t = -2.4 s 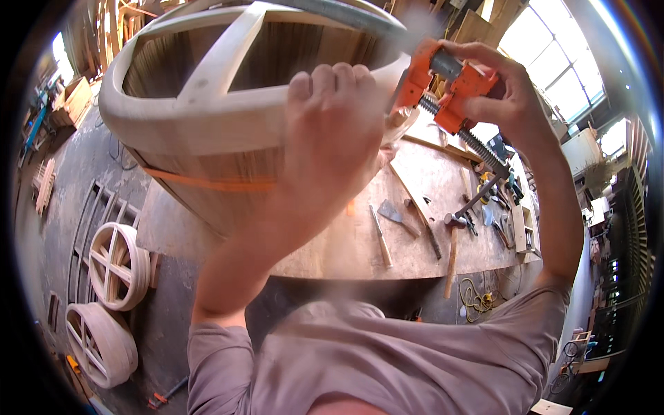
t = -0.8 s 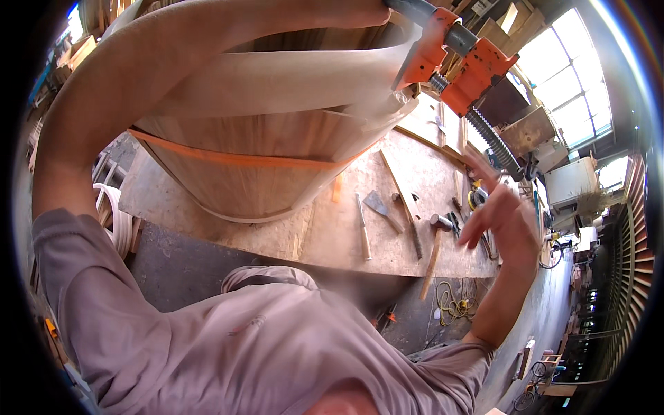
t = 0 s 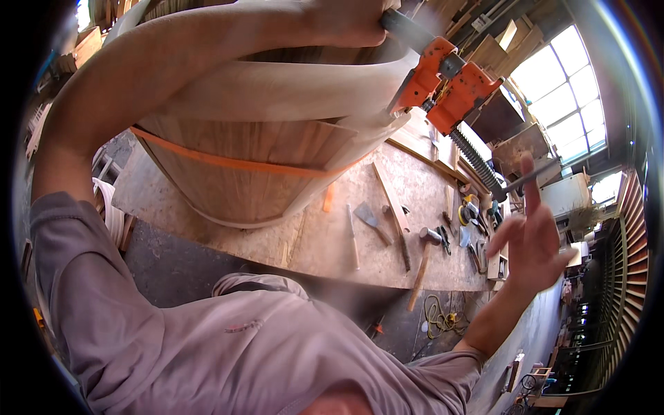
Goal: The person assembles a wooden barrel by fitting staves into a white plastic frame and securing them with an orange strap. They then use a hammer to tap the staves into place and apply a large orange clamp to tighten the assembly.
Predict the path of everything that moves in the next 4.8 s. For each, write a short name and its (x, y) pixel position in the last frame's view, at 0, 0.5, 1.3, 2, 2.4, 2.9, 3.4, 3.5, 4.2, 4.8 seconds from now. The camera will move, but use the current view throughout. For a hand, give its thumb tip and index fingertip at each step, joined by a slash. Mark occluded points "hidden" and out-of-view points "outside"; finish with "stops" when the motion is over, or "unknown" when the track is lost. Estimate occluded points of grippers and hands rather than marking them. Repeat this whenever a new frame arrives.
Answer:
orange pipe clamp: (448, 73) (443, 76) (433, 95) (433, 99) (436, 98) (440, 96) (346, 24) (353, 27) (332, 17) (359, 64)
left hand: (374, 23)/(376, 24) (369, 28)/(370, 30) (372, 36)/(369, 38) (372, 42)/(375, 43) (366, 47)/(370, 46) (355, 40)/(365, 39) outside outside outside outside
right hand: (573, 249)/(503, 232) (544, 264)/(468, 254) (535, 295)/(487, 283) (474, 200)/(472, 199) (485, 209)/(481, 193) (432, 157)/(438, 156) (434, 160)/(433, 162) (438, 161)/(439, 166) (473, 197)/(479, 190) (445, 178)/(452, 171)

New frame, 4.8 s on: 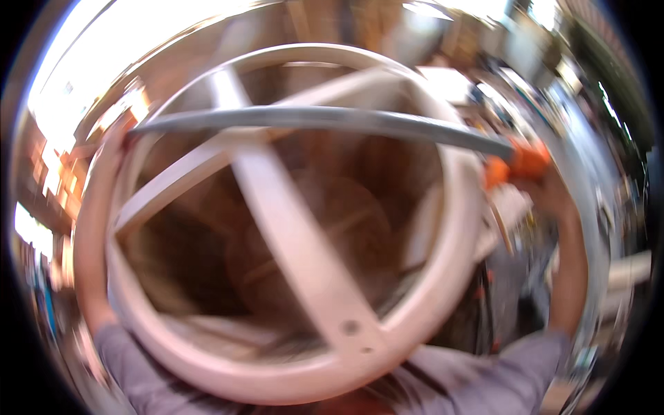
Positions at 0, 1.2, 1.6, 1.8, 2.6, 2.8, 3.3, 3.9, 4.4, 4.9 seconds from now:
orange pipe clamp: (363, 121) (453, 131) (489, 144) (484, 148) (488, 141) (496, 157) (504, 163) (525, 169) stops
narrow wooden-handled chisel: (439, 235) (439, 235) (439, 235) (439, 235) (439, 235) (439, 235) (439, 235) (439, 235) (431, 234) (515, 160)
left hand: (130, 111)/(137, 115) (68, 95)/(92, 91) (459, 247)/(406, 192) (482, 225)/(425, 186) (445, 210)/(398, 187) (445, 207)/(400, 186) (452, 202)/(408, 182) (463, 195)/(429, 176) (443, 198)/(409, 167) (403, 234)/(377, 199)
right hand: (513, 176)/(510, 161) (533, 193)/(540, 172) (536, 181)/(525, 164) (532, 168)/(516, 155) (530, 145)/(515, 139) (523, 172)/(534, 147) (525, 183)/(530, 172) (541, 129)/(532, 131) (438, 251)/(438, 244) (514, 171)/(516, 155)

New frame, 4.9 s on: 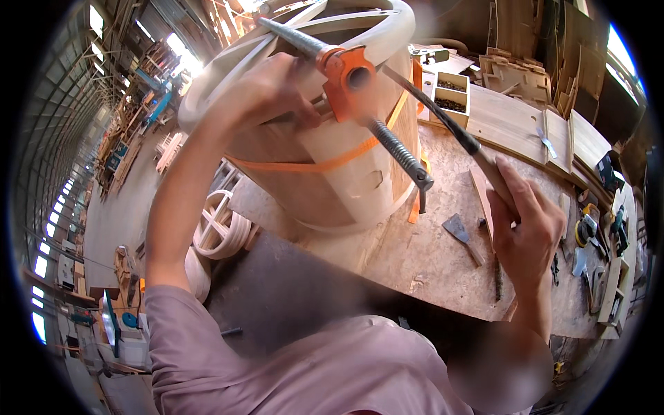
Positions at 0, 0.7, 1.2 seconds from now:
narrow wooden-handled chisel: (465, 139) (423, 128) hidden
left hand: (303, 113)/(306, 84) (315, 108)/(318, 77) (324, 116)/(306, 95)
right hand: (499, 194)/(502, 162) (465, 178)/(449, 147) (460, 184)/(455, 166)

